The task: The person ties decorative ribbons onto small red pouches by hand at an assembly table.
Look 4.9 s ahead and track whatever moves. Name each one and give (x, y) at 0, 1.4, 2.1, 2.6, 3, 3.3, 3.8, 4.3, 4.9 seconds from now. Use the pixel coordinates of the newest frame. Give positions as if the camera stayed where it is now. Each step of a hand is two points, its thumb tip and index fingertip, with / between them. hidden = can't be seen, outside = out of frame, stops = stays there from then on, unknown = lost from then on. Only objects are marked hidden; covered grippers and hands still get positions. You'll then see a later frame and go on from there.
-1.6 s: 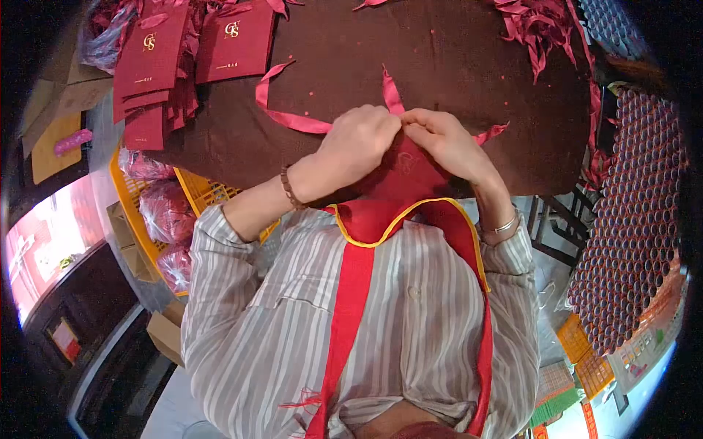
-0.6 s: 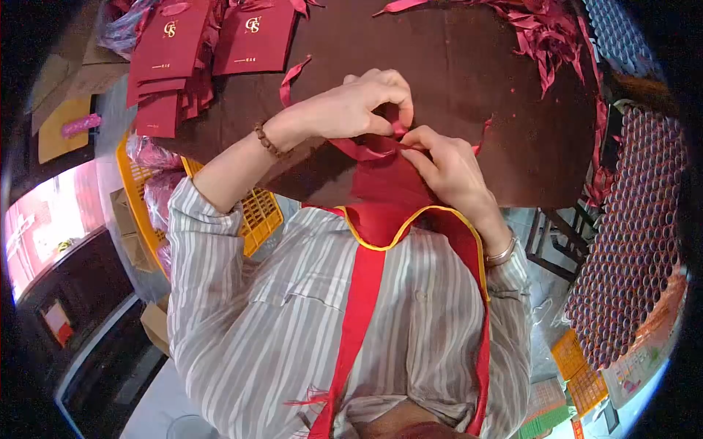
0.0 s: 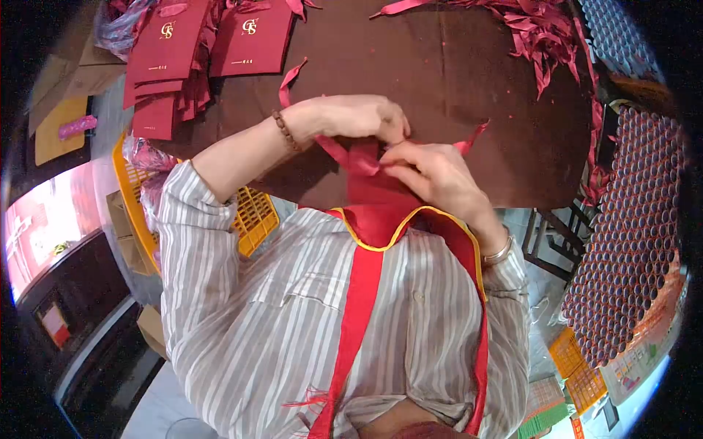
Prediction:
red paper gift bag: (381, 178) (399, 173) (402, 174) (402, 179) (412, 179) (414, 178) (400, 175) stops
pink satin ribbon: (332, 148) (311, 125) (331, 147) (359, 127) (390, 143) (349, 136) (330, 141) stops
left hand: (396, 144)/(387, 148) (379, 136)/(378, 128) (292, 159)/(292, 147) (292, 127)/(312, 86) (408, 157)/(407, 147) (408, 156)/(411, 148) (402, 148)/(400, 141) (407, 145)/(401, 142) (405, 148)/(396, 148)
right hand: (395, 165)/(395, 154) (446, 165)/(449, 144) (444, 157)/(454, 156) (451, 158)/(445, 159) (453, 161)/(445, 162) (434, 152)/(431, 155) (419, 152)/(412, 142) (420, 159)/(416, 144) (419, 155)/(416, 150)

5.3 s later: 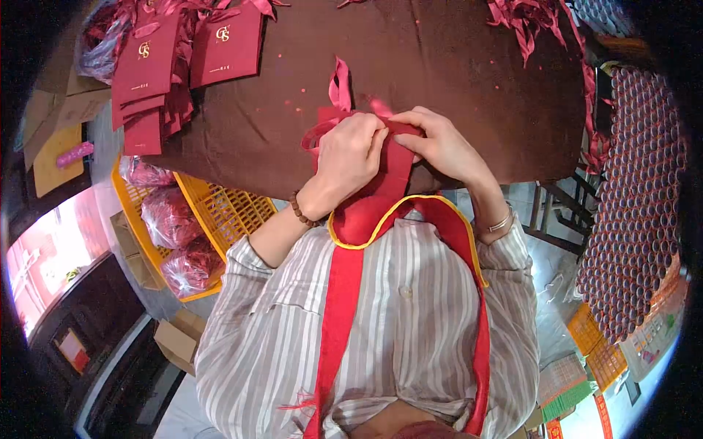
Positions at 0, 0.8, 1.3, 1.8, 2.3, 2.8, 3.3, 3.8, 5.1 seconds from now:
red paper gift bag: (387, 165) (382, 163) (391, 167) (389, 167) (397, 172) (398, 170) (405, 168) (409, 168) (396, 168)
pink satin ribbon: (310, 138) (312, 135) (314, 134) (313, 136) (316, 133) (318, 134) (325, 136) (327, 135) (320, 133)
left hand: (384, 132)/(377, 133) (373, 121)/(371, 120) (391, 127)/(385, 125) (384, 127)/(376, 131) (394, 136)/(388, 139) (392, 136)/(388, 129) (399, 140)/(394, 131) (403, 144)/(397, 138) (395, 134)/(390, 132)
right hand: (399, 138)/(395, 129) (406, 136)/(406, 122) (405, 131)/(395, 128) (404, 130)/(395, 128) (406, 133)/(399, 128) (405, 139)/(402, 133) (414, 137)/(416, 134) (420, 143)/(423, 138) (415, 144)/(410, 134)

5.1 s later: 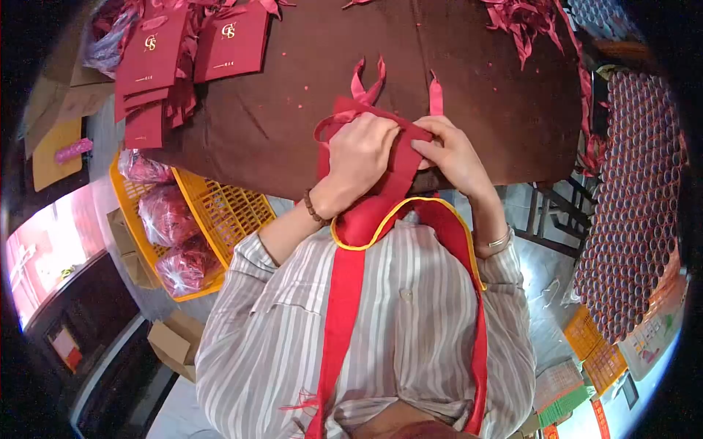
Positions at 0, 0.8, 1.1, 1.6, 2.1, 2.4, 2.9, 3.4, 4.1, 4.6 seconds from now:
red paper gift bag: (395, 165) (400, 167) (402, 168) (405, 172) (411, 175) (404, 170) (402, 170) (381, 161) stops
left hand: (395, 131)/(391, 129) (395, 139)/(390, 138) (395, 138)/(390, 138) (399, 142)/(393, 136) (405, 147)/(400, 143) (399, 141)/(392, 136) (395, 144)/(392, 137) (372, 129)/(373, 119) (387, 133)/(383, 128) (387, 130)/(384, 128)
right hand: (415, 141)/(410, 132) (412, 138)/(407, 135) (411, 140)/(407, 136) (414, 145)/(414, 134) (419, 151)/(423, 145) (417, 148)/(412, 138) (415, 145)/(405, 135) (420, 134)/(411, 132) (428, 107)/(399, 130) (425, 105)/(399, 127)

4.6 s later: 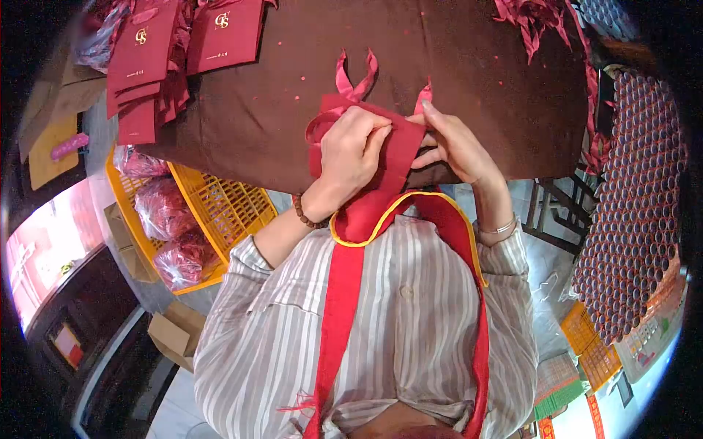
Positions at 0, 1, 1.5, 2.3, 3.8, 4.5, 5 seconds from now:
red paper gift bag: (386, 159) (398, 160) (394, 157) (409, 147) (322, 181) (336, 121) (323, 103)
pink satin ribbon: (313, 125) (326, 125) (337, 128) (321, 111) (333, 144) (367, 69) (357, 63)
left hand: (386, 128)/(384, 126) (394, 132)/(389, 125) (389, 136)/(388, 134) (396, 120)/(404, 111) (368, 38)/(360, 46) (274, 31)/(285, 24) (296, 111)/(294, 77)
right hand: (427, 103)/(399, 123) (404, 134)/(402, 123) (404, 139)/(403, 130) (419, 124)/(418, 111) (376, 154)/(372, 139) (406, 105)/(400, 84) (399, 66)/(408, 60)

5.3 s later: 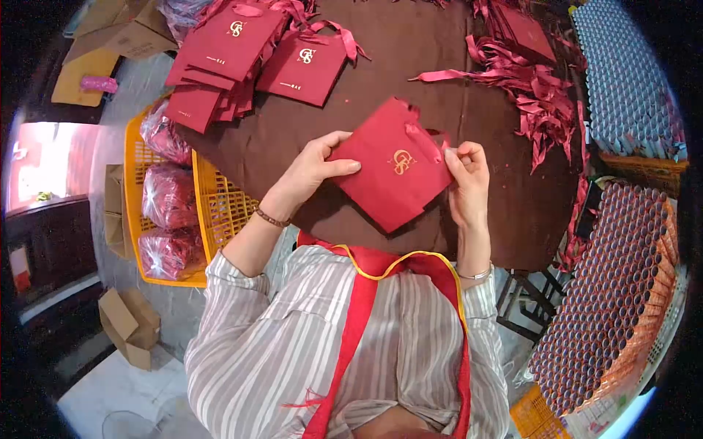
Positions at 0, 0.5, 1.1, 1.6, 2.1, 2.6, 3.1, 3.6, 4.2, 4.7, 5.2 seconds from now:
red paper gift bag: (391, 167) (395, 170) (305, 53) (311, 57) stops
pink satin ribbon: (423, 140) (426, 144) (335, 20) (325, 32) stops
red paper gift bag: (527, 32) (527, 32) (527, 32) (527, 32) (527, 32) (520, 34) (536, 35) (528, 26) (427, 31) (472, 83) (465, 166)
stack of flat red paper bags: (523, 36) (523, 36) (523, 36) (523, 36) (523, 36) (516, 37) (527, 37) (512, 19) (409, 31) (431, 26) (427, 34)
left hand: (358, 165)/(363, 141) (363, 166)/(368, 147) (278, 70)/(272, 45) (336, 81)/(311, 65) (486, 60)/(481, 53) (513, 43)/(490, 23) (517, 45)/(505, 22) (509, 24)/(507, 13) (394, 33)/(385, 21) (436, 59)/(437, 41) (443, 143)/(446, 133)
right hand: (448, 154)/(458, 151) (445, 148)/(452, 144) (457, 140)/(457, 126) (438, 161)/(435, 153) (454, 171)/(448, 162) (461, 173)/(451, 163) (461, 173)/(451, 164) (466, 173)/(453, 159) (462, 176)/(455, 163) (530, 158)/(522, 142) (497, 172)/(502, 159)

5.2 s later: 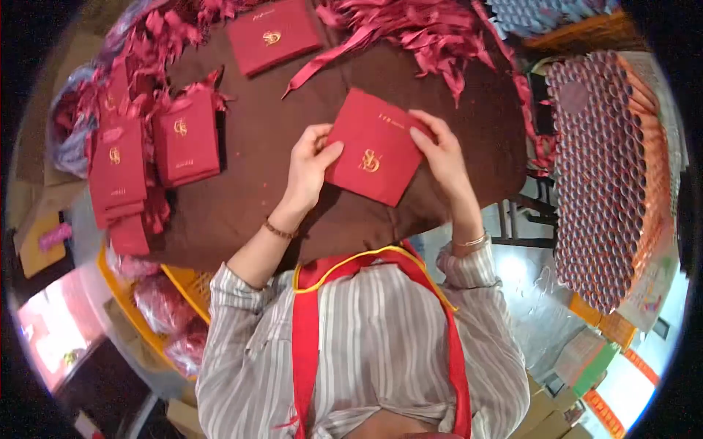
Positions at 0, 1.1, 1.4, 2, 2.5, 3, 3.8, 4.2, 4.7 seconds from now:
red paper gift bag: (376, 147) (358, 190) (361, 124) (375, 106) (344, 166) (370, 185) (361, 201) (360, 203) (360, 209)
pink satin ribbon: (327, 57) (327, 57) (327, 57) (327, 57) (327, 57) (348, 45) (289, 140) (255, 141) (236, 169)
left hand: (339, 140)/(337, 128) (355, 169)/(349, 136) (314, 132)/(298, 105) (322, 109)/(322, 94) (335, 132)/(349, 113) (316, 65)/(311, 53) (279, 158)/(279, 121) (292, 166)/(313, 148) (310, 181)/(307, 177)
right hand: (412, 132)/(412, 114) (371, 155)/(373, 140) (397, 110)/(394, 106) (416, 112)/(410, 104) (416, 129)/(432, 107) (381, 151)/(382, 126) (372, 154)/(364, 146) (368, 156)/(362, 150) (359, 176)/(361, 165)

